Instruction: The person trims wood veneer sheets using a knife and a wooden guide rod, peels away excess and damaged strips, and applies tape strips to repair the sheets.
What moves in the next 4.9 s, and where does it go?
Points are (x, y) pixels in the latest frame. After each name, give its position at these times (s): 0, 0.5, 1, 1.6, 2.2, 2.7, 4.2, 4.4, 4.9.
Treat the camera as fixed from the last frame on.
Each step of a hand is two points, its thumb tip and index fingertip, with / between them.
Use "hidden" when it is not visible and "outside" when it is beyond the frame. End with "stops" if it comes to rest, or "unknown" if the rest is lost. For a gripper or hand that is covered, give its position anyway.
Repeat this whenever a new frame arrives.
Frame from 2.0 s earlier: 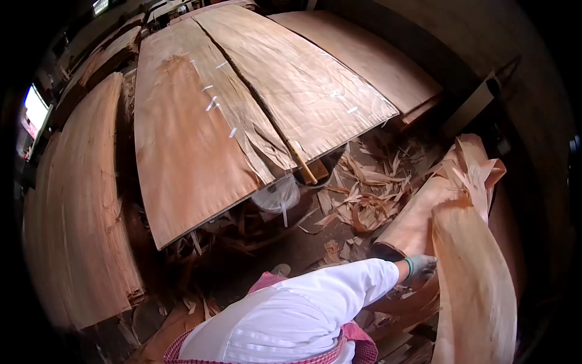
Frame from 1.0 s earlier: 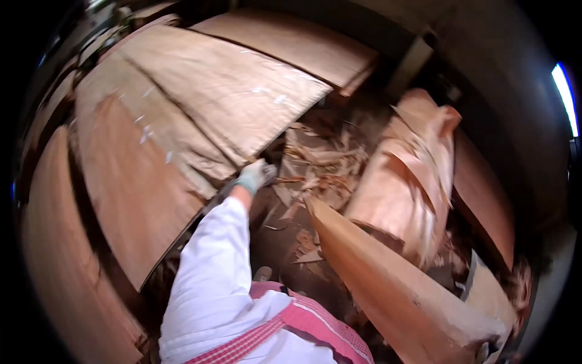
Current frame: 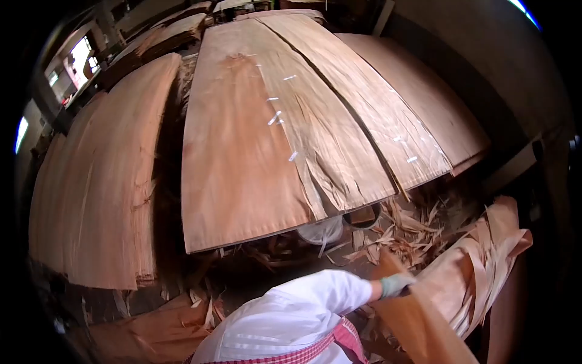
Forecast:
large pale veneer sheet: (423, 323) (493, 193) (386, 142) (327, 132) (300, 137) (326, 138) (319, 149) (318, 147) (316, 137)
dark flat knife: hidden hidden (412, 261) (360, 199) (363, 179) (396, 151) (376, 199) (392, 183) (314, 182)
left hand: (415, 279)/(416, 281) (486, 95)/(484, 96) (312, 48)/(304, 51) (313, 152)/(314, 150) (301, 155)/(303, 151) (310, 159)/(310, 153) (290, 178)/(280, 172) (295, 159)/(291, 149) (301, 140)/(298, 129)
right hand: (491, 335)/(495, 331) (490, 341)/(493, 336) (431, 233)/(429, 230) (364, 176)/(366, 178) (356, 155)/(355, 160) (387, 147)/(388, 148) (370, 196)/(372, 196) (388, 179)/(387, 181) (313, 171)/(311, 176)

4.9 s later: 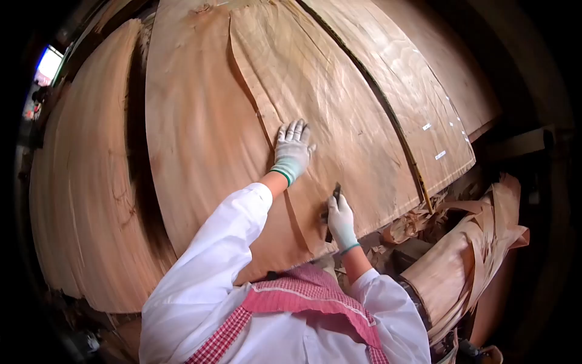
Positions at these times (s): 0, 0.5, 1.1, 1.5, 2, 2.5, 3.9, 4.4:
dark flat knife: (333, 211) (306, 120) (317, 263) (339, 130) (374, 222) (398, 195) (308, 266) (300, 266)
ragged forked veneer strip: hidden hidden hidden hidden hidden hidden (224, 139) (212, 147)
left hand: (310, 140)/(304, 121) (296, 106)/(306, 91) (308, 115)/(310, 98) (307, 116)/(308, 88) (307, 117)/(310, 95) (306, 118)/(308, 115) (178, 129)/(188, 122) (185, 232)/(184, 232)
right hand: (331, 198)/(328, 200) (305, 122)/(312, 127) (315, 265)/(323, 266) (338, 135)/(344, 138) (373, 222)/(378, 221) (389, 198)/(396, 198) (293, 273)/(296, 270) (289, 256)/(286, 266)

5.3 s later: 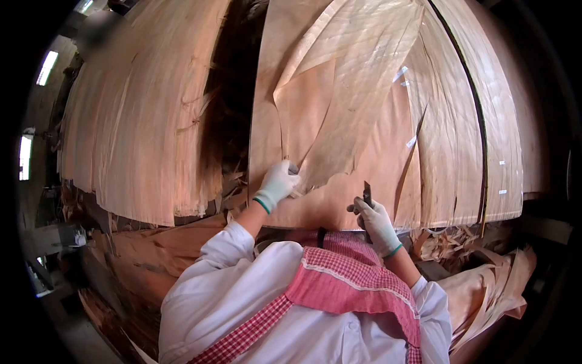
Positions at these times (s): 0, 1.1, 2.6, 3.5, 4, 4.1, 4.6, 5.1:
dark flat knife: (367, 202) (332, 178) (399, 206) (364, 199) (372, 200) (369, 199) (356, 195) (342, 197)
ragged forked veneer strip: (350, 86) (355, 82) (400, 94) (364, 98) (364, 98) (364, 98) (356, 96) (360, 92)
left hand: (299, 177)/(295, 172) (255, 136)/(259, 136) (319, 215)/(311, 204) (266, 193)/(261, 180) (280, 172)/(275, 169) (294, 171)/(286, 167) (313, 175)/(310, 168) (319, 176)/(323, 173)
right hand: (358, 199)/(352, 208) (324, 181)/(333, 176) (394, 192)/(387, 193) (354, 188)/(349, 189) (363, 186)/(359, 187) (359, 187)/(356, 188) (344, 184)/(343, 186) (326, 187)/(327, 192)

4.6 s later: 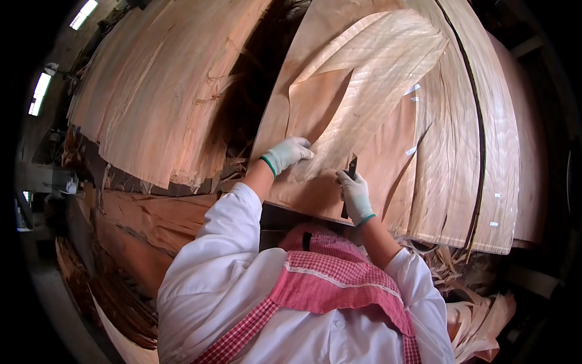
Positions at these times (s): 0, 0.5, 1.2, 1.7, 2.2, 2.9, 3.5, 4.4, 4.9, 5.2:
large pale veneer sheet: (447, 135) (447, 135) (447, 135) (447, 135) (447, 135) (447, 135) (447, 135) (456, 163) (449, 162) (448, 162)
dark flat knife: (349, 184) (336, 179) (336, 177) (335, 174) (332, 147) (332, 140) (409, 227) (452, 232) (455, 239) (434, 267)
ragged forked veneer strip: (366, 91) (370, 89) (369, 89) (370, 87) (373, 82) (376, 76) stops
left hand: (313, 155)/(312, 151) (319, 156)/(323, 156) (318, 160)/(314, 160) (321, 163)/(321, 167) (318, 157)/(314, 157) (282, 109)/(286, 106) (393, 152)/(398, 151) (447, 222)/(450, 218) (443, 222)/(447, 218) (448, 221)/(448, 218)
right hand: (340, 170)/(339, 173) (323, 166)/(322, 171) (324, 167)/(324, 167) (321, 166)/(324, 168) (326, 150)/(328, 150) (316, 137)/(320, 130) (398, 228)/(400, 221) (448, 228)/(444, 228) (453, 237)/(446, 240) (432, 264)/(425, 265)

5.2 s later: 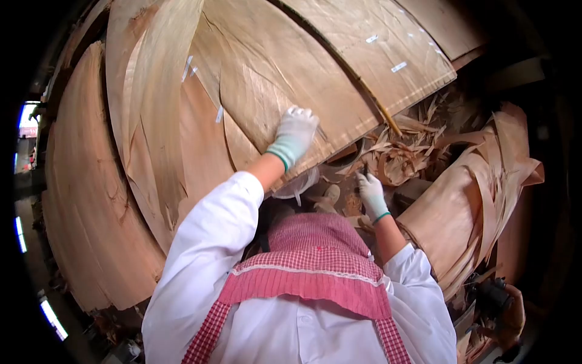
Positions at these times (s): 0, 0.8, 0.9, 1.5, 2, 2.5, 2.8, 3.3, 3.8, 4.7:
dark flat knife: (366, 173) (367, 202) (445, 207) (388, 210) (397, 191) (415, 166) (386, 176) (407, 164) (362, 155) (338, 192)
white tape strip: hidden (345, 202) (383, 198) (369, 224) (385, 192) (391, 173) (375, 178) (366, 154) (331, 159) (317, 190)
left hand: (314, 127)/(312, 125) (330, 201)/(338, 174) (338, 219)/(348, 203) (364, 211)/(367, 206) (382, 187)/(379, 185) (371, 182)/(370, 177) (376, 179)/(376, 173) (341, 155)/(339, 156) (318, 170)/(317, 170) (303, 185)/(297, 178)
right hand: (358, 173)/(354, 179) (365, 205)/(362, 207) (436, 195)/(430, 192) (383, 212)/(383, 203) (395, 200)/(394, 186) (417, 173)/(415, 160) (383, 185)/(375, 176) (398, 158)/(399, 156) (352, 150)/(353, 147) (333, 197)/(329, 190)

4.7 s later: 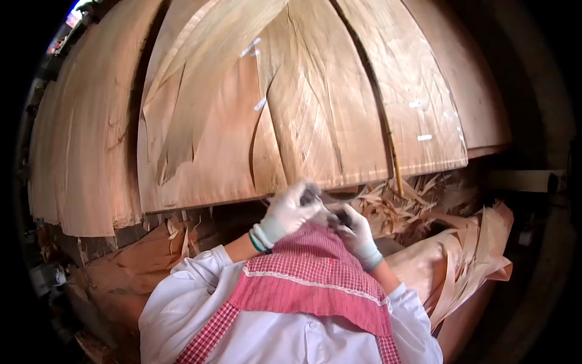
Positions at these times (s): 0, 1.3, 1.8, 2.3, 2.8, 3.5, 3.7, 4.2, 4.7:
dark flat knife: (340, 218) (329, 77) (364, 137) (262, 156) (276, 108) (338, 108) (368, 127) (390, 138) (395, 133)
white tape strip: (326, 209) (304, 66) hidden hidden hidden (388, 121) (372, 129) (380, 146) (378, 148)
left hand: (318, 200)/(316, 192) (289, 67)/(289, 60) (258, 155)/(234, 140) (261, 184)/(249, 165) (267, 126)/(261, 110) (319, 118)/(319, 103) (315, 117)/(319, 106) (337, 158)/(336, 150) (364, 159)/(366, 163)
right hand: (334, 221)/(333, 214) (307, 63)/(312, 67) (355, 140)/(356, 139) (255, 161)/(255, 157) (272, 112)/(276, 109) (331, 110)/(334, 111) (348, 110)/(347, 114) (381, 105)/(381, 116) (390, 101)/(387, 111)

